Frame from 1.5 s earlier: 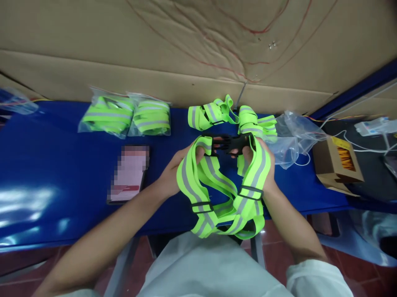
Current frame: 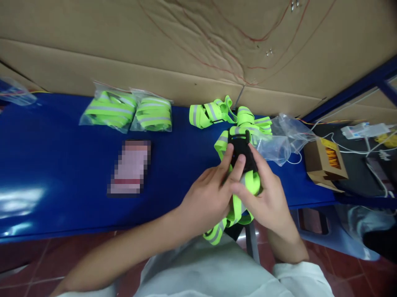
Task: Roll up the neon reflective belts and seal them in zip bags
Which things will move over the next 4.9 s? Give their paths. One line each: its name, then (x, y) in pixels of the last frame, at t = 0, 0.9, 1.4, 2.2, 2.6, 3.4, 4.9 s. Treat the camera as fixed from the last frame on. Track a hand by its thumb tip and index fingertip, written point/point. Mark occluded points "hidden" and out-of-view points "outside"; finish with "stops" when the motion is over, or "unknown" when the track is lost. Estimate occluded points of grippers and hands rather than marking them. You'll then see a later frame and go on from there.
neon green reflective belt with black buckle: (239, 177) (257, 214) (200, 139) (228, 175) (236, 184) (221, 200) (228, 205)
left hand: (230, 187)/(244, 161) (248, 187)/(235, 175) unknown
right hand: (232, 189)/(246, 145) (276, 194)/(259, 168) (314, 215)/(259, 166) (245, 187)/(238, 164) (252, 184)/(242, 132) (235, 190)/(227, 169) (236, 183)/(219, 170)

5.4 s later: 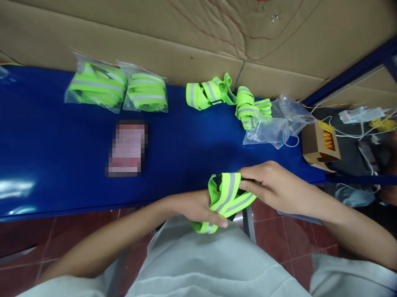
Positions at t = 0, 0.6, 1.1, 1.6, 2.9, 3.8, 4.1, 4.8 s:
neon green reflective belt with black buckle: (226, 196) (242, 197) (241, 184) (235, 181) (236, 171) (238, 174) (240, 181) (247, 183)
left hand: (230, 232)/(223, 223) (233, 231)/(235, 227) (231, 193)/(237, 157) (238, 175)/(229, 142) (231, 175)/(231, 172) (253, 185)/(253, 174) (252, 200)/(255, 197) (234, 221)/(246, 187)
right hand: (237, 184)/(247, 196) (246, 180)/(233, 173) (259, 169)/(240, 155) (262, 163)/(246, 149) (248, 149)/(240, 146) (251, 147)/(234, 139) (241, 155)/(230, 151) (244, 160)/(242, 162)

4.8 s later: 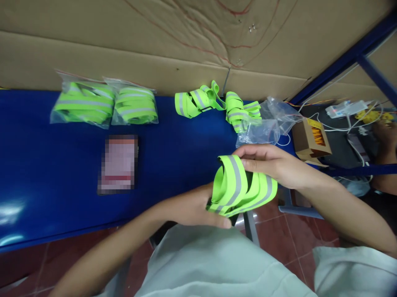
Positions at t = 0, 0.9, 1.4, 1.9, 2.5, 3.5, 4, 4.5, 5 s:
neon green reflective belt with black buckle: (240, 188) (238, 169) (234, 173) (222, 160) (209, 166) (202, 159) (203, 160) (200, 163) (193, 172)
left hand: (231, 229)/(241, 192) (253, 195)/(252, 178) (232, 193)/(236, 181) (209, 158)/(210, 149) (210, 158)/(203, 168) (220, 173)/(220, 159) (216, 169)/(216, 177) (212, 172)/(210, 177) unknown
right hand: (234, 166)/(233, 168) (237, 139)/(232, 145) (233, 139)/(232, 144) (218, 125)/(213, 125) (208, 135)/(202, 130) (206, 137)/(200, 128) (205, 134)/(200, 128) (205, 145)/(194, 140) (201, 187)/(184, 150)

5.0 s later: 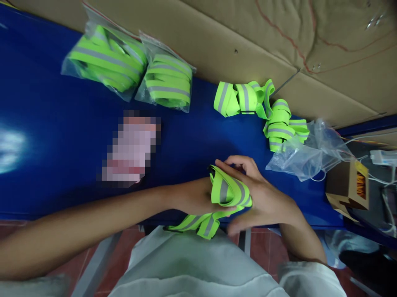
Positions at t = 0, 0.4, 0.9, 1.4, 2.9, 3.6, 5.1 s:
neon green reflective belt with black buckle: (223, 198) (230, 186) (235, 194) (240, 183) (226, 191) (230, 191) (229, 184)
right hand: (230, 225)/(216, 162) (232, 172)/(234, 173) (245, 164)/(232, 156) (257, 165)/(251, 137) (239, 177)/(237, 152) (248, 155)/(232, 152) (258, 163)/(240, 159)

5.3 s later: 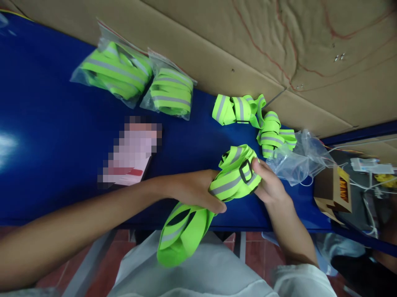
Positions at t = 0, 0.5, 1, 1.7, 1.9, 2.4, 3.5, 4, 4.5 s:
neon green reflective belt with black buckle: (226, 186) (227, 183) (225, 186) (225, 181) (223, 182) (228, 177) (237, 167) (238, 168) (235, 171)
left hand: (226, 216)/(221, 202) (236, 212)/(225, 206) (235, 200)/(220, 201) (232, 202)/(229, 195) (232, 202)/(231, 198) (230, 196)/(223, 199) (218, 163)/(215, 138) (213, 169)/(217, 147) (211, 153)/(209, 148)
right hand: (251, 159)/(234, 160) (254, 153)/(236, 157) (241, 157)/(233, 149) (227, 179)/(241, 143) (222, 193)/(229, 148) (223, 191)/(240, 141) (249, 167)/(252, 152) (248, 158)/(244, 146) (231, 172)/(236, 150)

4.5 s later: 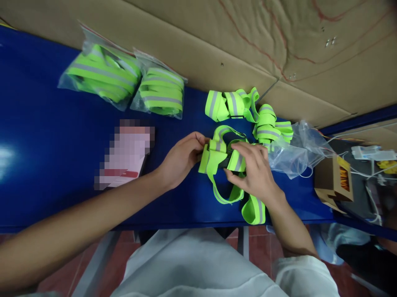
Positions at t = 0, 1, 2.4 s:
neon green reflective belt with black buckle: (230, 167) (232, 171) (237, 163)
left hand: (204, 150)/(202, 146) (218, 171)/(223, 163) (211, 152)/(216, 141)
right hand: (227, 168)/(229, 146) (225, 178)/(227, 154) (248, 153)/(255, 128)

